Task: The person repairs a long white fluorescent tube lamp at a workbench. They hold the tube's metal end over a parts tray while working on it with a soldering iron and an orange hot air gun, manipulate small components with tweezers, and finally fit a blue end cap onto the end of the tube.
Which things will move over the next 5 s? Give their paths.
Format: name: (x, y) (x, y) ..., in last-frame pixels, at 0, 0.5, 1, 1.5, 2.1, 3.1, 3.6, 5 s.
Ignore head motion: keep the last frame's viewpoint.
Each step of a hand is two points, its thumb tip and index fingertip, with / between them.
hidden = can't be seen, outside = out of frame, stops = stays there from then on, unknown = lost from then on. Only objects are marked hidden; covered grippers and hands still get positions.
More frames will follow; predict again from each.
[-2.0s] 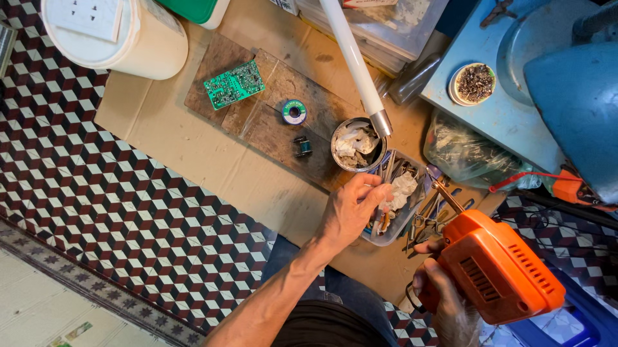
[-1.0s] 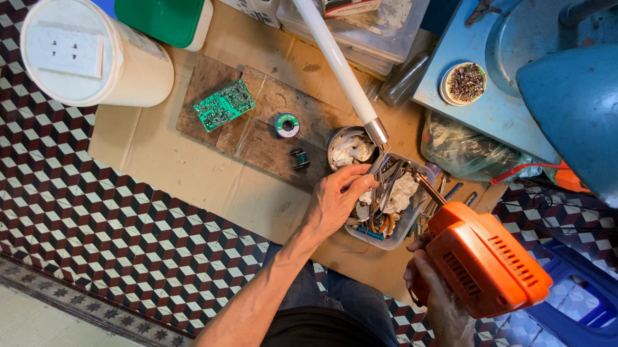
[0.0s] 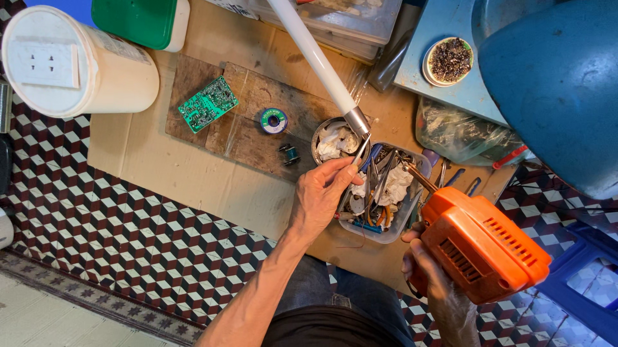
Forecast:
orange soldering gun: (478, 244) (474, 248) (474, 237) (471, 230) (463, 225) (461, 219) stops
right hand: (419, 243)/(426, 223) (415, 247)/(420, 227) (412, 242)/(409, 246) (412, 239)/(408, 234) (405, 231)/(404, 244) (404, 226)/(403, 247) (403, 224)/(401, 241) (406, 223)/(404, 252)

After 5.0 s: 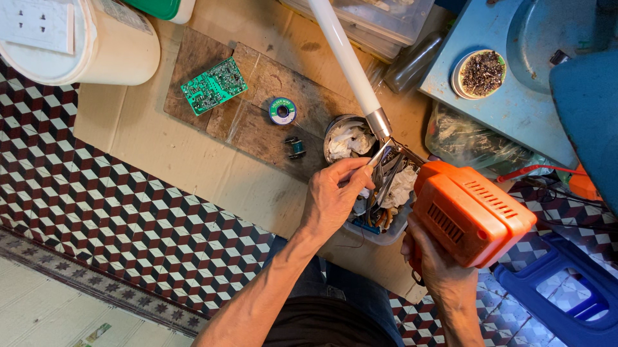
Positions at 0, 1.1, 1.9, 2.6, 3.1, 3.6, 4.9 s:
orange soldering gun: (468, 214) (469, 215) (469, 215) (470, 215) (490, 233) (380, 252) (378, 272)
metal tweezers: (377, 157) (377, 158) (377, 159) (377, 158) (378, 159) (368, 176) (361, 208)
left hand: (368, 172)/(371, 163) (368, 173)/(373, 163) (368, 174)/(372, 165) (369, 170)/(373, 163) (369, 173)/(372, 164) (355, 195)/(359, 182) (349, 216)/(356, 204)
right hand: (413, 217)/(409, 243) (412, 220)/(409, 231) (412, 219)/(407, 234) (413, 219)/(409, 233) (427, 232)/(428, 225) (385, 267)/(408, 253) (432, 219)/(460, 209)

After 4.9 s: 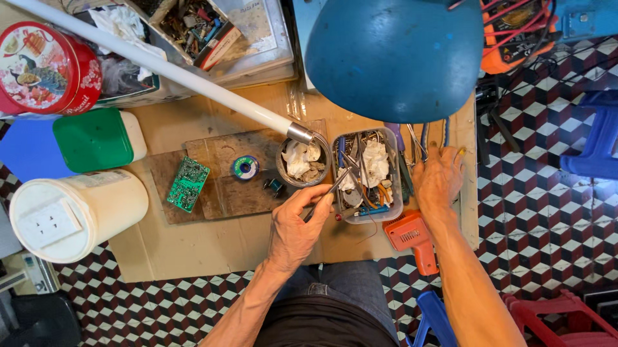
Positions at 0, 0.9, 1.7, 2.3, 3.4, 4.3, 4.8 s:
metal tweezers: (334, 187) (328, 181) (297, 204) (275, 205) (251, 219) stops
curved steel forceps with ring handles: (414, 147) (431, 168) (346, 228) (315, 227) (317, 235) (342, 234) (358, 208)
left hand: (328, 199)/(328, 187) (320, 191)/(320, 180) (285, 211)/(287, 199) (277, 199)/(278, 189) (282, 197)/(275, 185) (295, 206)/(287, 198) (308, 149)/(312, 129)
right hand: (416, 155)/(431, 130) (423, 167)/(430, 159) (351, 261)/(348, 256) (301, 249)/(315, 249) (304, 255)/(318, 250) (328, 266)/(337, 251) (349, 251)/(344, 239)

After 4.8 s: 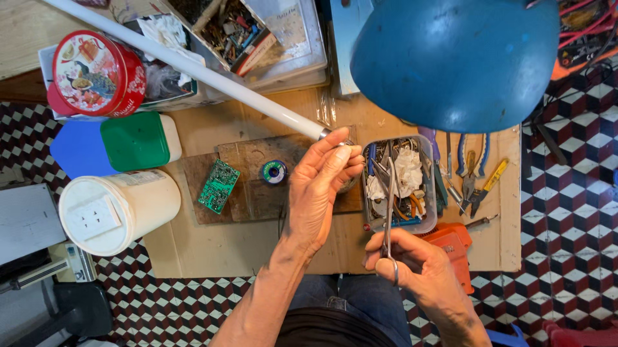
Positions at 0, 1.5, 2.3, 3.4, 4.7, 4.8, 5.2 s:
curved steel forceps with ring handles: (389, 217) (372, 193) (338, 237) (361, 233) (383, 226) stops
left hand: (340, 154)/(344, 134) (349, 130)/(356, 106) (309, 195)/(318, 183) (330, 181)/(336, 155) (354, 172)/(372, 164) (358, 172)/(377, 162) (359, 170)/(377, 169)
right hand: (377, 261)/(373, 248) (381, 236)/(358, 235) (349, 279)/(338, 278) (376, 284)/(356, 278) (402, 273)/(371, 272) stops

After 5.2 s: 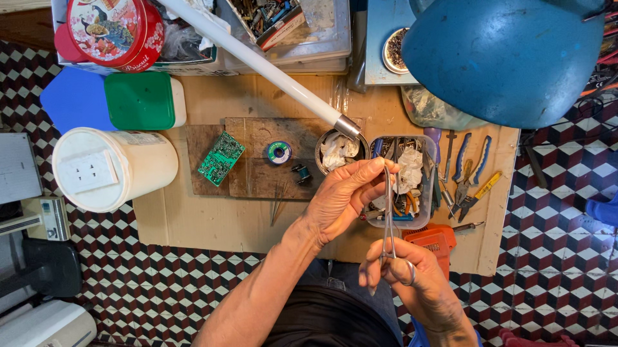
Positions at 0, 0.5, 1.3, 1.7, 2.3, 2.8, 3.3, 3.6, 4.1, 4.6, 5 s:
orange soldering gun: (433, 242) (433, 242) (433, 242) (433, 242) (426, 237) (514, 242) (504, 150) (504, 109) (502, 107) (504, 102) (518, 126)
curved steel forceps with ring handles: (388, 216) (382, 210) (387, 209) (384, 192) (382, 174) (377, 162) stops
left hand: (372, 163)/(389, 165) (376, 232)/(383, 215) (384, 232)/(395, 227) (387, 200)/(395, 189) (382, 171)/(385, 166) (377, 159)/(382, 155) stops
right hand: (399, 262)/(368, 257) (367, 255)/(377, 234) (375, 253)/(380, 246) (430, 259)/(456, 255) (417, 249)/(452, 233) (472, 219)/(485, 204) (451, 165)/(449, 173) (452, 122)/(451, 129) (454, 123)/(457, 122) (453, 122)/(457, 124) (458, 138)/(460, 142)

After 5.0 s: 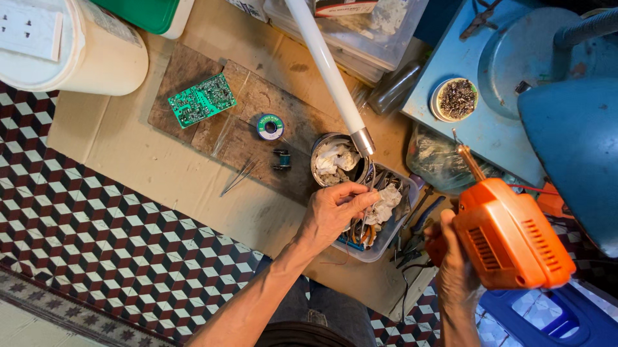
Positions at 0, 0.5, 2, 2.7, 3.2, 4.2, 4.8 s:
orange soldering gun: (509, 236) (468, 248) (462, 243) (472, 247) (463, 241) (461, 231) (458, 230)
right hand: (447, 215)/(443, 216) (402, 239)/(403, 236) (404, 241)/(409, 232) (403, 242)/(407, 237) (399, 242)/(403, 231) (405, 235)/(413, 221) (402, 234)/(410, 224)

